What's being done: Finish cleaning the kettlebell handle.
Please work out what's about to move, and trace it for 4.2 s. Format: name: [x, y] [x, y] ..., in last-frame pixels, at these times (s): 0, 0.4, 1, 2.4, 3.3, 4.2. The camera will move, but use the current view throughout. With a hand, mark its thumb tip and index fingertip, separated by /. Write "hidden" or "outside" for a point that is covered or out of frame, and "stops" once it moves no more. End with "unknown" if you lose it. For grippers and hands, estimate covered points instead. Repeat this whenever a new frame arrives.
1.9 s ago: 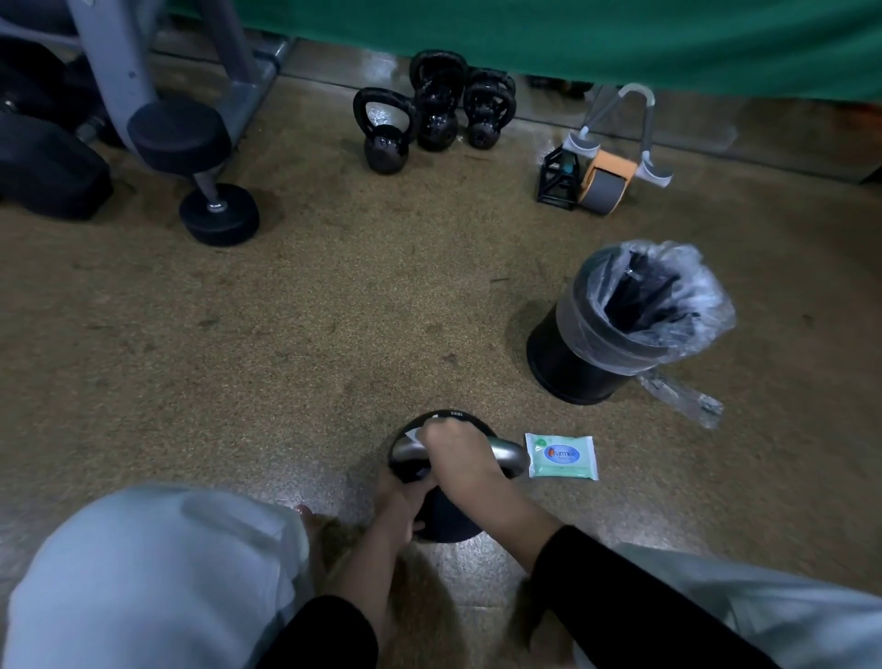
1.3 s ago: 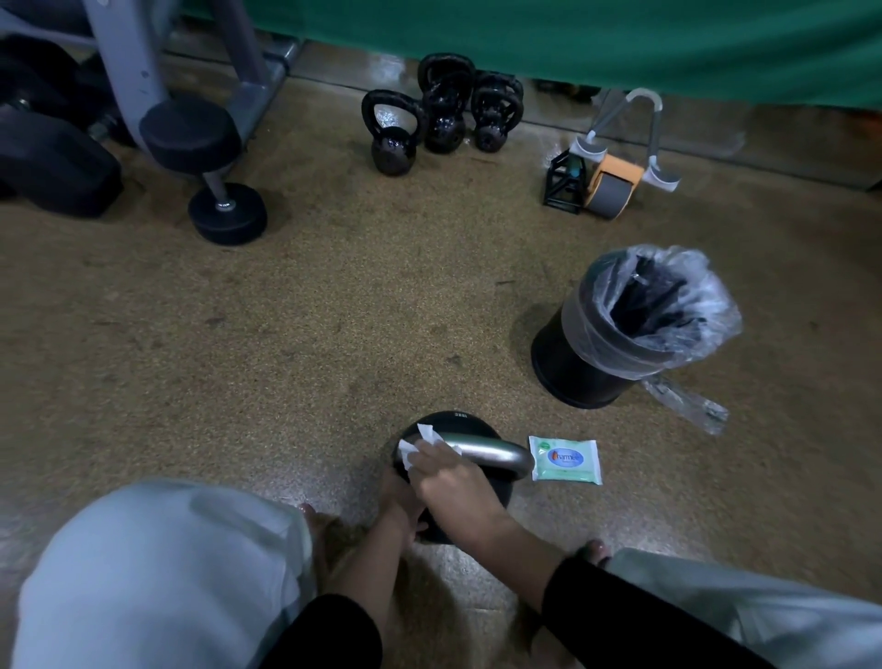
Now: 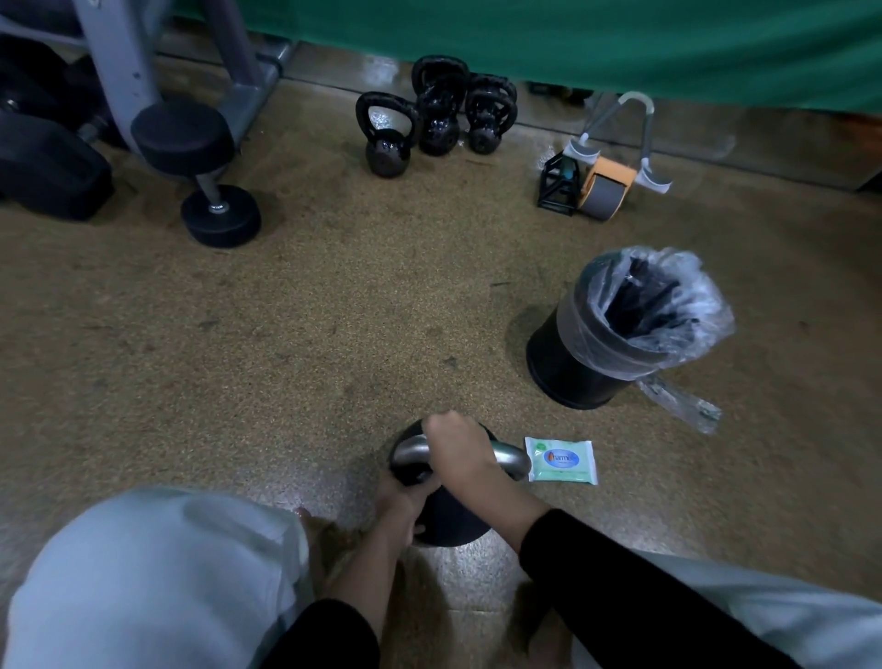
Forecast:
white wet wipe: hidden hidden [401, 453] [410, 437] hidden hidden
left hand: [444, 474]/[416, 468] [447, 474]/[418, 472] [446, 476]/[420, 470] [438, 474]/[425, 474] [419, 472]/[427, 482] [439, 470]/[425, 471]
right hand: [444, 438]/[435, 430] [433, 418]/[427, 417] [422, 430]/[417, 427] [432, 441]/[424, 437] [427, 502]/[422, 493] [427, 432]/[419, 428]

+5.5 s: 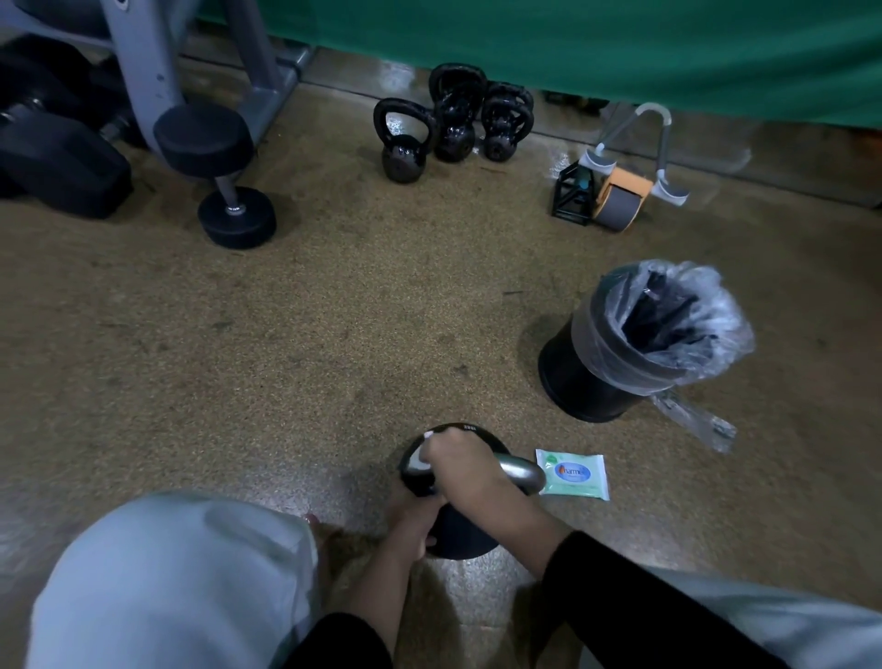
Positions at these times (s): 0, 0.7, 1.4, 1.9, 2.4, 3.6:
white wet wipe: [425, 446] [421, 455] [427, 441] [408, 460] [431, 448] [423, 451]
left hand: [452, 483]/[432, 480] [439, 494]/[449, 484] [431, 481]/[439, 488] [442, 484]/[436, 486] [456, 484]/[427, 479] [457, 483]/[427, 477]
right hand: [441, 454]/[437, 454] [420, 514]/[419, 527] [420, 523]/[419, 509] [431, 458]/[423, 455] [433, 445]/[427, 445] [416, 454]/[422, 450]

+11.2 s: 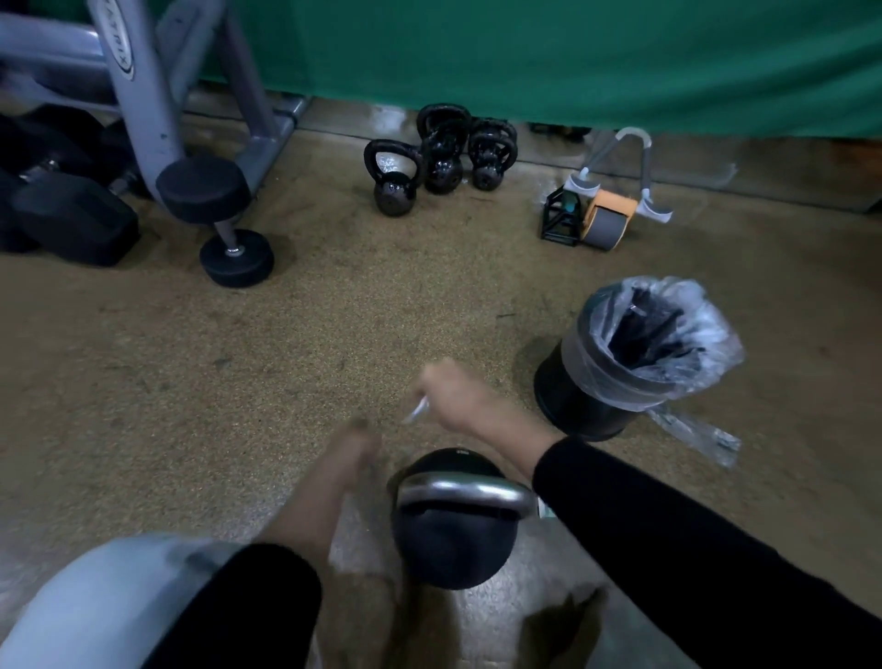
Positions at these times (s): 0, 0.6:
white wet wipe: [418, 410] [625, 332]
left hand: [384, 440]/[383, 436] [539, 345]/[523, 317]
right hand: [429, 403]/[416, 400] [664, 319]/[631, 315]

